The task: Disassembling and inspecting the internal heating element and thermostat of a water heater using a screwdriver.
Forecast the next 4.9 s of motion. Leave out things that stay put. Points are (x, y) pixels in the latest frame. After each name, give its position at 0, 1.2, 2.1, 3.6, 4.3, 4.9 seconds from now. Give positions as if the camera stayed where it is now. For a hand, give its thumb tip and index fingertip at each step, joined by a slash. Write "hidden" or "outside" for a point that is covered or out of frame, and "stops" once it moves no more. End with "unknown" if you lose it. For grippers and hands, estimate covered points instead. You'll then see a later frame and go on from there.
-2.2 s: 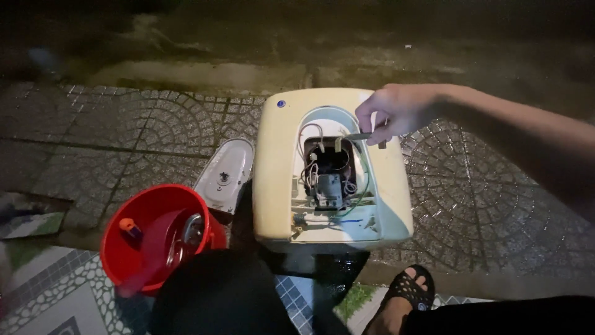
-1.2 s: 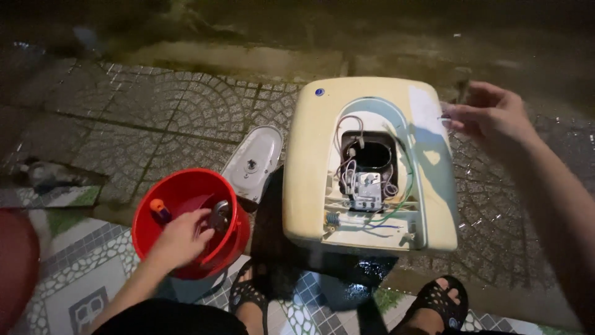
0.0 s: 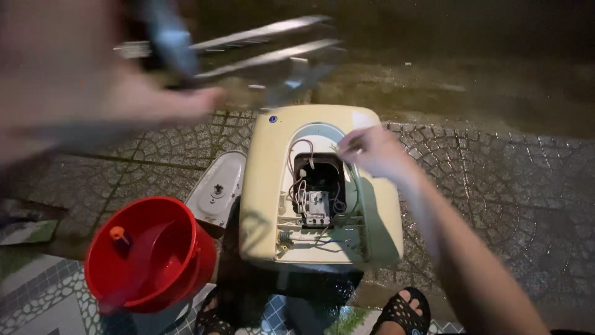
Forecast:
metal heating element with oval flange: (237, 54) (303, 139) (305, 153) (352, 141) (341, 148) (337, 153)
small metal clamp bracket: (350, 149) hidden hidden (387, 146) (369, 147) (366, 145)
left hand: (213, 114)/(155, 47) (268, 162)/(267, 128) (278, 166)/(286, 126) (324, 173)/(317, 87) (326, 184)/(337, 146) (314, 174)/(327, 141)
right hand: (342, 154)/(337, 151) (301, 199)/(301, 185) (300, 208)/(298, 206) (367, 143)/(372, 132) (365, 145)/(361, 139) (363, 148)/(362, 142)

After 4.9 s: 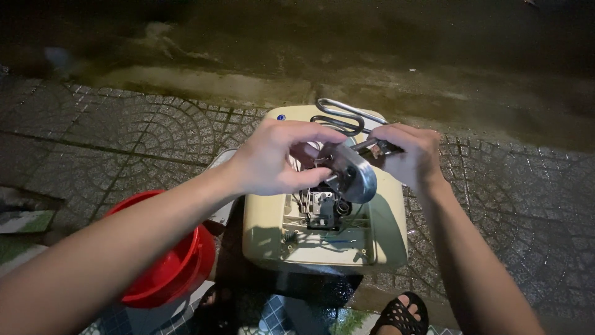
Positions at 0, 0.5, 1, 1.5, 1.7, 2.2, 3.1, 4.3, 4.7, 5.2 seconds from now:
metal heating element with oval flange: (353, 151) (352, 148) (357, 149) (335, 147) (351, 145) (369, 145) (349, 151) (333, 157) (318, 168) (311, 176)
black oval rubber gasket: hidden hidden (254, 161) (254, 161) (254, 161) (254, 161) (252, 139) (363, 149) (336, 101) (321, 100)
small metal clamp bracket: (377, 146) (381, 150) (376, 155) (356, 152) (371, 150) (370, 151) (368, 154) (360, 183) (352, 177) (348, 179)
left hand: (329, 171)/(344, 139) (292, 141)/(302, 126) (237, 201)/(235, 195) (248, 204)/(249, 194) (245, 207)/(248, 194) (261, 180)/(261, 170) (255, 148)/(247, 138) (338, 173)/(358, 91) (321, 127)/(299, 76) (307, 119)/(305, 91)
right hand: (372, 149)/(372, 143) (370, 146)/(373, 137) (373, 148)/(368, 148) (352, 145)/(350, 143) (368, 148)/(366, 142) (383, 155)/(383, 146) (369, 153)/(364, 146) (334, 182)/(346, 175) (323, 170)/(333, 178) (323, 170)/(321, 184)

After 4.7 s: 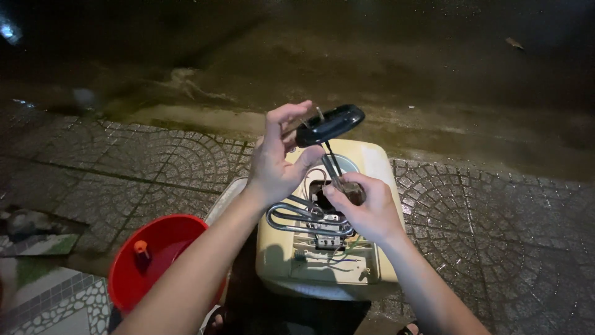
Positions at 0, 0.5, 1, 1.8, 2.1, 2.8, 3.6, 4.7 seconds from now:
metal heating element with oval flange: (321, 181) (316, 189) (313, 185) (315, 192) (311, 183) (305, 180) (312, 187) (334, 215)
black oval rubber gasket: (330, 126) (322, 127) (316, 129) (321, 135) (312, 126) (305, 122) (314, 131) (355, 153)
small metal clamp bracket: (350, 191) (346, 192) (364, 187) (353, 192) (382, 171) (331, 169) (336, 168) hidden
left hand: (323, 148)/(306, 111) (313, 143)/(310, 122) (303, 140)/(296, 123) (311, 147)/(302, 128) (302, 138)/(294, 119) (300, 135)/(290, 117) (308, 142)/(297, 128) (337, 167)/(331, 152)
right hand: (325, 184)/(334, 192) (325, 184)/(324, 197) (356, 195)/(354, 181) (346, 205)/(348, 204) (370, 176)/(363, 161) (333, 169)/(336, 168) (342, 175)/(339, 158) (377, 147)/(376, 142)

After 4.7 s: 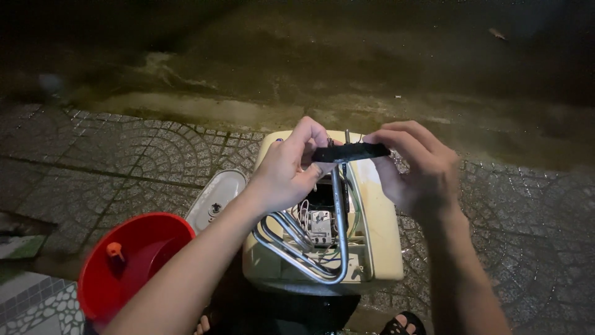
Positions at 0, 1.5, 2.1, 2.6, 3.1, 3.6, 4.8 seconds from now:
metal heating element with oval flange: (325, 219) (364, 165) (371, 164) (326, 151) (330, 134) (332, 133) (373, 136)
black oval rubber gasket: (351, 152) (379, 160) (382, 159) (334, 157) (340, 151) (342, 155) (370, 156)
blue and orange screwdriver: (117, 259) (117, 259) (117, 259) (117, 259) (117, 259) (117, 259) (103, 255)
left hand: (328, 165)/(322, 148) (331, 159)/(348, 158) (328, 155)/(337, 160) (308, 145)/(310, 120) (323, 150)/(318, 131) (302, 157)/(305, 142) (102, 263)/(106, 239)
right hand: (372, 143)/(371, 138) (405, 177)/(420, 166) (420, 138)/(401, 129) (350, 150)/(342, 144) (349, 151)/(343, 139) (350, 161)/(351, 151) (375, 160)/(377, 153)

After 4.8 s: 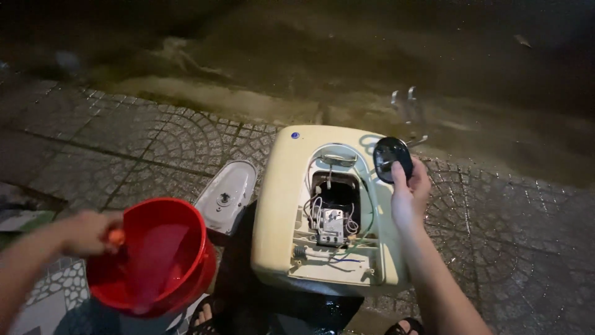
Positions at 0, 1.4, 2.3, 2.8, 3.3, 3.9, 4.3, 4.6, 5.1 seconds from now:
metal heating element with oval flange: (398, 140) (349, 154) (343, 157) (342, 163) (345, 157) (347, 158) (360, 176) (348, 155) (343, 144)
black oval rubber gasket: (392, 160) (354, 183) (348, 188) (350, 186) (350, 186) (352, 185) (362, 185) (355, 184) (359, 177)
blue and orange screwdriver: (116, 240) (372, 98) (355, 96) (360, 119) (358, 98) (371, 91) (423, 117) (351, 89) (348, 201)
left hand: (115, 247)/(119, 223) (354, 105)/(335, 70) (351, 103)/(333, 87) (355, 124)/(335, 102) (347, 97)/(333, 91) (355, 93)/(339, 91) (375, 131)/(351, 109) (345, 91)/(326, 94) (349, 206)/(316, 209)
right hand: (398, 165)/(401, 158) (356, 195)/(350, 178) (348, 198)/(344, 187) (349, 193)/(347, 182) (349, 194)/(345, 184) (354, 188)/(350, 176) (355, 188)/(353, 174) (356, 187)/(351, 174) (362, 180)/(358, 169)

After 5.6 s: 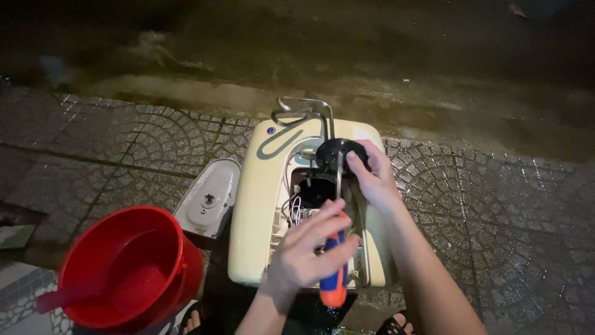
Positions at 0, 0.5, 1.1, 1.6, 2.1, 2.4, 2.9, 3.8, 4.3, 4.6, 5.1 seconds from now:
metal heating element with oval flange: (324, 126) (329, 124) (327, 128) (326, 130) (340, 126) (343, 124) (342, 123) (357, 117) (348, 124) (361, 129) (354, 134)
black oval rubber gasket: (341, 154) (345, 154) (341, 157) (342, 161) (355, 154) (356, 153) (353, 154) (365, 141) (356, 150) (348, 149) (341, 154)
blue and orange screwdriver: (336, 242) (338, 239) (332, 236) (243, 119) (338, 236) (350, 241) (267, 142) (250, 177) (256, 185) (267, 203) (319, 229)
left hand: (355, 244)/(354, 233) (353, 236)/(351, 243) (350, 212)/(345, 218) (271, 108)/(255, 105) (357, 227)/(357, 229) (368, 230)/(365, 233) (277, 129)/(275, 144) (287, 164)/(279, 160) (297, 170)/(290, 168) (311, 191)/(307, 185) (342, 216)/(342, 213)
right hand: (350, 153)/(344, 148) (354, 151)/(346, 146) (346, 155)/(341, 152) (346, 157)/(343, 158) (365, 145)/(359, 149) (366, 145)/(360, 149) (363, 145)/(358, 150) (383, 138)/(370, 134) (371, 153)/(367, 142) (360, 158)/(360, 145) (351, 161)/(355, 146)

